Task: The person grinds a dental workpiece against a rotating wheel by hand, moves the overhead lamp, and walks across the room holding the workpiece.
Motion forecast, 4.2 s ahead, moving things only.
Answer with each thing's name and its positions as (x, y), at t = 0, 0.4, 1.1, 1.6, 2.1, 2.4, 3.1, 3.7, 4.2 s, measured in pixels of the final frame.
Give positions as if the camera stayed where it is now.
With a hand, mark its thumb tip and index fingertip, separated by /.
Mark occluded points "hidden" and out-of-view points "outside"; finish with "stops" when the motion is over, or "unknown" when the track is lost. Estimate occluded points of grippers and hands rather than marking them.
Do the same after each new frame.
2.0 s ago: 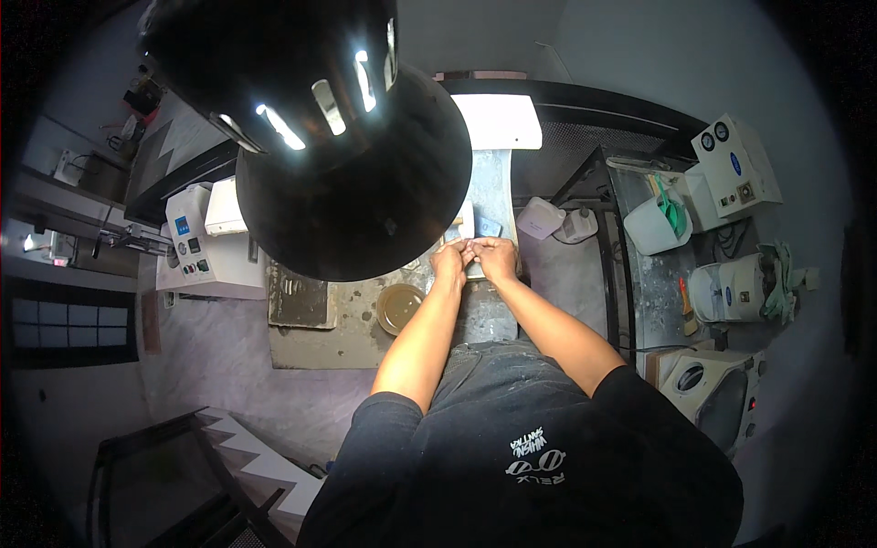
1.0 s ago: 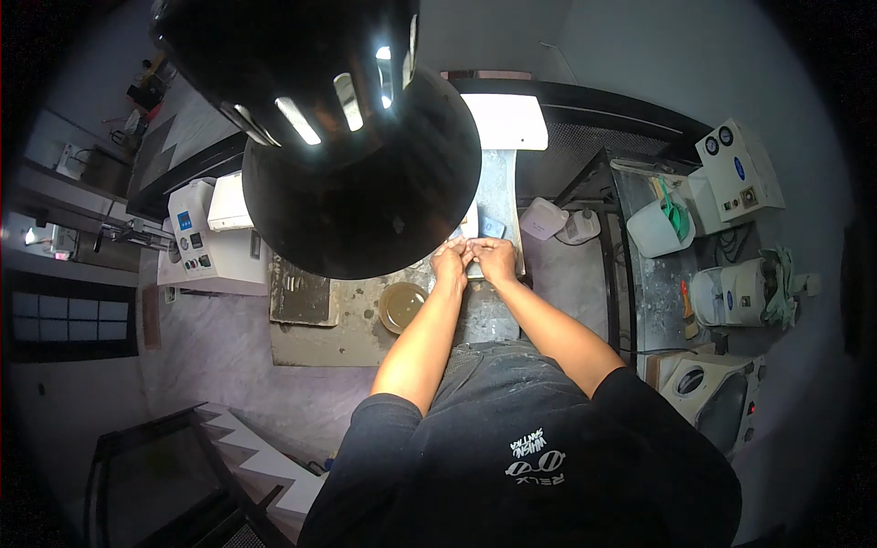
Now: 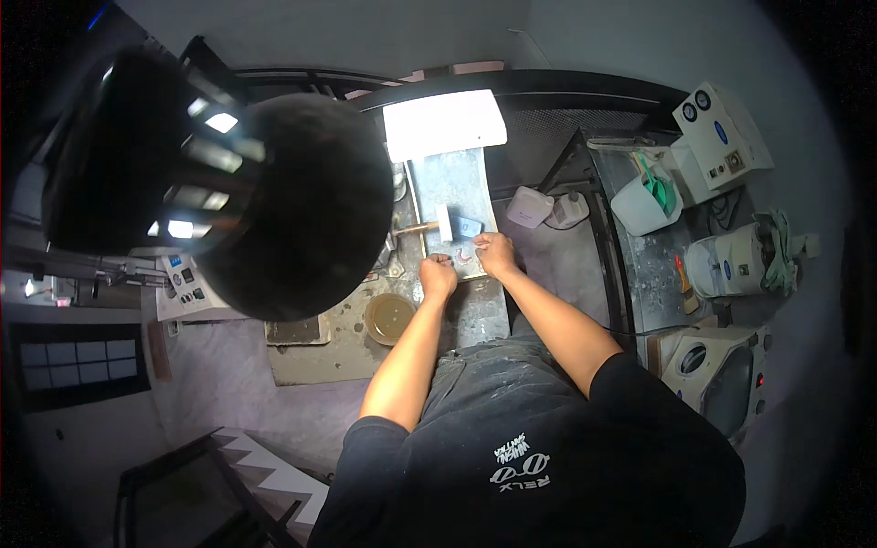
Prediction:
small pink denture with white teeth: hidden (432, 271) (437, 271) (441, 271) (444, 259) (444, 257) (443, 255) (444, 251) (448, 249)
left hand: (446, 261)/(447, 256) (409, 283)/(414, 273) (413, 291)/(412, 283) (428, 276)/(426, 268) (439, 258)/(440, 252) (438, 253)/(440, 249) (437, 252)/(440, 248) (439, 244)/(441, 243) (444, 245)/(445, 242)
right hand: (478, 246)/(474, 238) (479, 220)/(481, 218) (428, 273)/(424, 270) (444, 266)/(445, 263) (453, 254)/(450, 256) (453, 250)/(448, 253) (451, 251)/(447, 251) (448, 242)/(446, 245) (450, 239)/(449, 240)

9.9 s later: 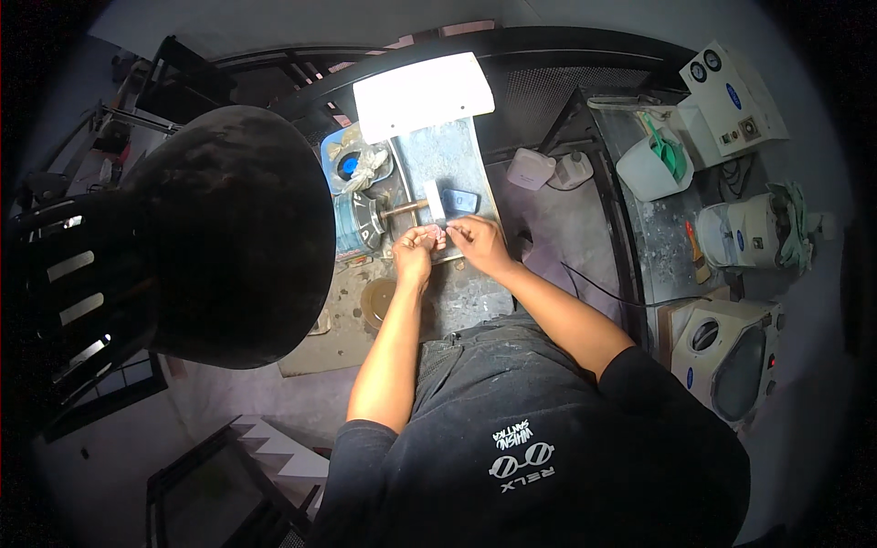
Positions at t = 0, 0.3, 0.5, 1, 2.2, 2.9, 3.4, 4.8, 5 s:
right hand: (454, 228)/(453, 222) (448, 226)/(445, 224) (447, 227)/(444, 225) (443, 223)/(441, 223) stops

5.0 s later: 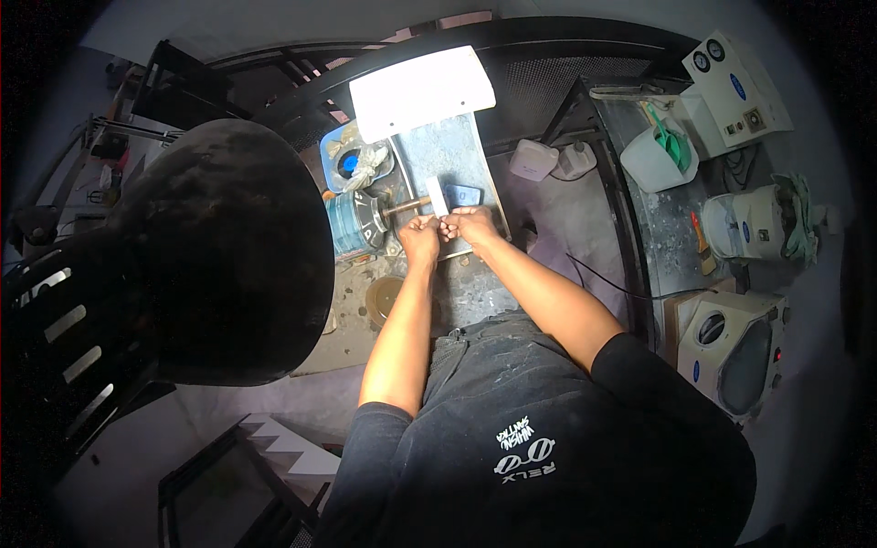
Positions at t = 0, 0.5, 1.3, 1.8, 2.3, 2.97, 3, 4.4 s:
small pink denture with white teeth: (441, 221) (439, 220) (440, 221) (442, 219) (441, 222) (422, 208) (421, 207) (429, 211)
left hand: (435, 213)/(439, 214) (434, 215)/(435, 216) (434, 215)/(437, 216) (436, 214)/(438, 213) (436, 215)/(438, 216) (417, 206)/(416, 204) (417, 207)/(416, 204) (425, 208)/(424, 202)
right hand: (443, 212)/(443, 214) (441, 215)/(440, 216) (441, 215)/(441, 218) (443, 213)/(443, 214) (444, 213)/(445, 215) (432, 205)/(425, 204) (432, 206)/(424, 204) (444, 210)/(439, 195)

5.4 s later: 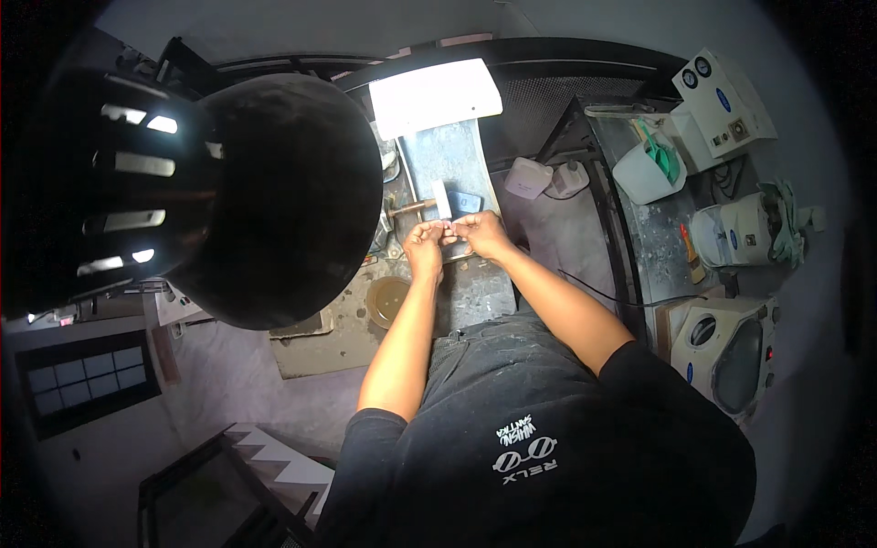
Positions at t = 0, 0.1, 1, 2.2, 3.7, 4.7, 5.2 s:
small pink denture with white teeth: (449, 225) (448, 224) (453, 221) (453, 220) (452, 223) (452, 220) (384, 281)
left hand: (440, 218)/(443, 218) (439, 217)/(441, 217) (442, 219)/(446, 216) (441, 219)/(445, 216) (438, 218)/(441, 217) (440, 218)/(444, 215) (368, 274)/(374, 270)
right hand: (453, 223)/(452, 224) (453, 221)/(451, 222) (458, 214)/(457, 216) (457, 213)/(456, 215) (454, 216)/(454, 219) (456, 215)/(455, 216) (398, 253)/(386, 247)

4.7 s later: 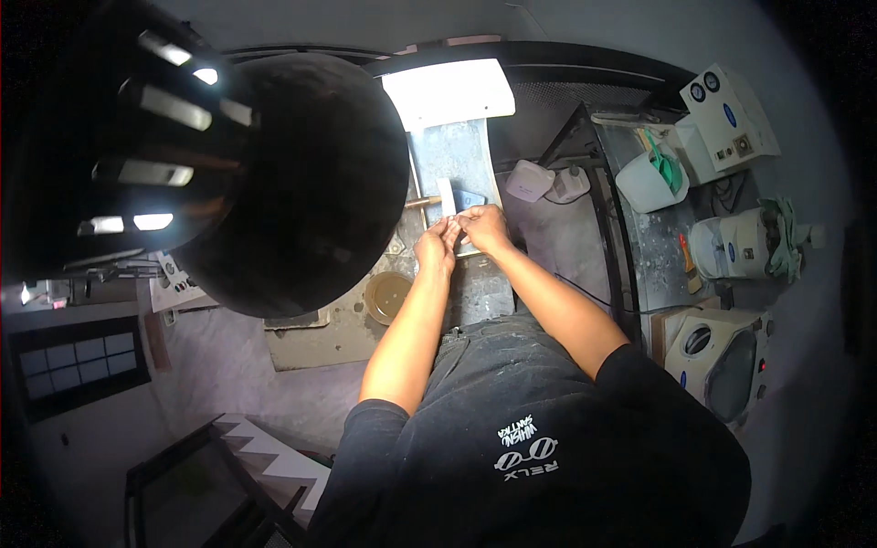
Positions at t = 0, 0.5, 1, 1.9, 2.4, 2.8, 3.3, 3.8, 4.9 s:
small pink denture with white teeth: (455, 219) (387, 276) (337, 346) (352, 338) (371, 306) (401, 308) hidden hidden hidden
larger pink denture plate: hidden (479, 249) (479, 249) (479, 249) hidden hidden hidden hidden (305, 407)
black swing-arm lamp: (236, 167) (236, 167) (236, 167) (236, 167) (237, 226) (233, 188) stops
left hand: (443, 217)/(447, 214) (372, 268)/(378, 264) (325, 349)/(325, 343) (337, 335)/(340, 331) (353, 309)/(365, 305) (388, 299)/(394, 300) (462, 241)/(453, 248) (456, 248)/(445, 255) (305, 384)/(318, 369)
right hand: (460, 214)/(458, 216) (400, 249)/(388, 243) (395, 251)/(375, 243) (449, 44)/(431, 22) unknown

